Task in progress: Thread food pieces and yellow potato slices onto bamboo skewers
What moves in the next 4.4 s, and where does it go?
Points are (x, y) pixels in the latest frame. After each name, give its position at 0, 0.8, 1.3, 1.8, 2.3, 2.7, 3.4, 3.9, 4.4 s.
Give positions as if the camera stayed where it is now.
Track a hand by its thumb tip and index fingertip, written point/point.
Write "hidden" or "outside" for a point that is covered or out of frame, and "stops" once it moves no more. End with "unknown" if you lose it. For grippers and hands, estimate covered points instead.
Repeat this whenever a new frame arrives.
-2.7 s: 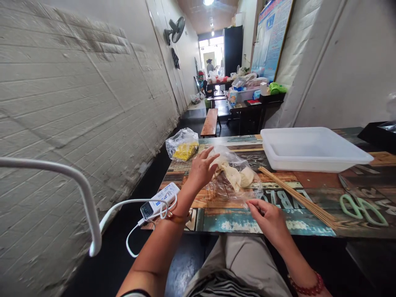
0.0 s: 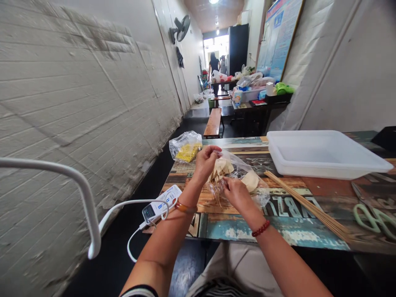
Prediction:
bundle of bamboo skewers: (306, 205) (296, 192) (297, 193) (327, 200) (304, 202) (380, 190) (302, 196) (308, 201) (308, 201)
single bamboo skewer: hidden hidden hidden hidden hidden (250, 229) (260, 211) (284, 223) (293, 235)
left hand: (217, 153)/(221, 151) (254, 189)/(254, 193) (269, 205)/(270, 204) (285, 230)/(281, 228) (270, 223)/(265, 231) (245, 232)/(240, 242) (240, 230)/(237, 236) (249, 190)/(244, 199) (246, 179)/(241, 177)
right hand: (225, 185)/(221, 181) (300, 196)/(296, 190) (304, 200)/(305, 198) (308, 204)/(310, 202) (294, 202)/(296, 201) (348, 189)/(355, 186) (308, 201)/(301, 190) (274, 219)/(265, 213) (281, 204)/(277, 202)

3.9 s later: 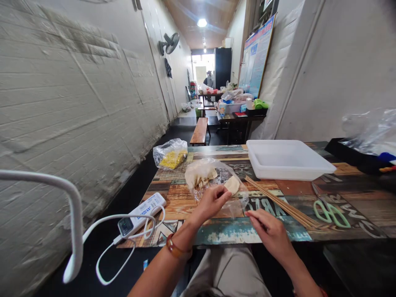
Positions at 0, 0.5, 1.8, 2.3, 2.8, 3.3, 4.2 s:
single bamboo skewer: (260, 223) (269, 234) (268, 234) (255, 227) (251, 229) stops
pale half-round food slice: (232, 185) (232, 185) (231, 178) (227, 180) (226, 178) (227, 177) (228, 175)
left hand: (230, 194)/(226, 203) (229, 185)/(224, 184) (230, 181)/(225, 177) (229, 177)/(227, 172) (228, 177)/(227, 172) (229, 177)/(227, 172) (232, 177)/(230, 172)
right hand: (252, 220)/(245, 215) (258, 206)/(256, 205) (258, 205)/(256, 204) (247, 207)/(245, 200) (241, 210)/(237, 206) (240, 211)/(236, 204) (240, 209)/(236, 203)

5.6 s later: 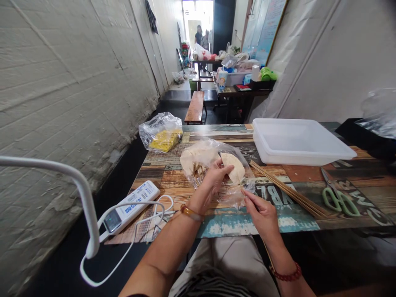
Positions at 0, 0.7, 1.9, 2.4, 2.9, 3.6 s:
single bamboo skewer: (257, 221) (256, 221) (256, 219) (255, 218) (254, 215) (252, 212)

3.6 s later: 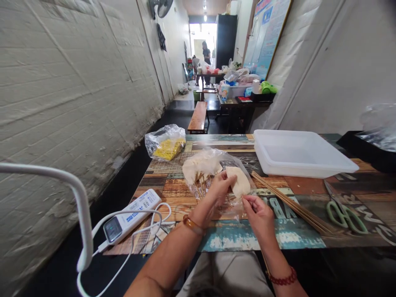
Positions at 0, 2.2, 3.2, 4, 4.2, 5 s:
single bamboo skewer: (254, 224) hidden (240, 209) (239, 206) (238, 205) (236, 208)
pale half-round food slice: (238, 181) (237, 182) (232, 179) stops
left hand: (241, 177)/(239, 176) (234, 175)/(236, 178) (230, 169)/(231, 169) (231, 170)/(233, 170) (229, 170)/(232, 170) (225, 170)/(233, 168)

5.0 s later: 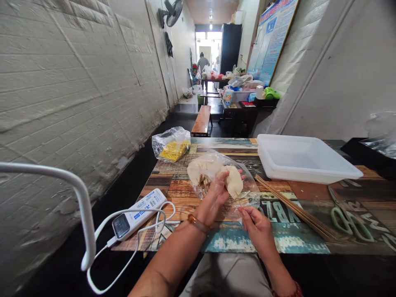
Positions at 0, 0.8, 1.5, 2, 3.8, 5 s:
clear plastic bag of pale skewered food: (220, 180) (220, 180) (224, 182) (215, 182) (213, 189) (213, 188)
pale half-round food slice: (234, 182) (235, 183) (235, 185) (218, 180) hidden hidden
left hand: (230, 172)/(238, 170) (234, 172)/(239, 173) (207, 173)/(198, 163) (201, 148)/(201, 154) (219, 221)/(222, 225) (228, 194)/(226, 179)
right hand: (242, 210)/(238, 213) (243, 207)/(238, 208) (246, 211)/(240, 208) (230, 199)/(227, 202) (240, 188)/(234, 181) (226, 194)/(221, 185)

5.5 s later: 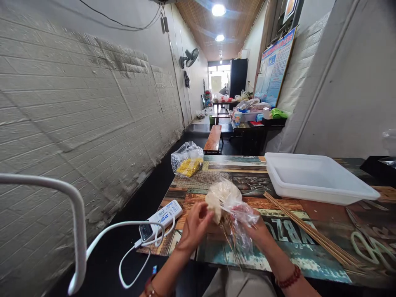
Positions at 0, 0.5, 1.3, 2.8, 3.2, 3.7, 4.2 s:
clear plastic bag of pale skewered food: (228, 208) (230, 206) (226, 204) (245, 171) (252, 174) stops
plastic bag of yellow potato slices: (187, 161) (187, 161) (187, 161) (190, 156) (206, 171) (237, 191) (237, 202)
left hand: (216, 218)/(213, 211) (220, 215)/(226, 221) (222, 211)/(219, 200) (193, 169)/(192, 168) (218, 190)/(219, 191) (250, 216)/(256, 208) (220, 195)/(217, 189)
right hand: (235, 214)/(234, 212) (233, 218)/(227, 211) (228, 208)/(226, 204) (251, 181)/(257, 172) (246, 199)/(248, 186) (264, 215)/(259, 212) (263, 214)/(258, 209)

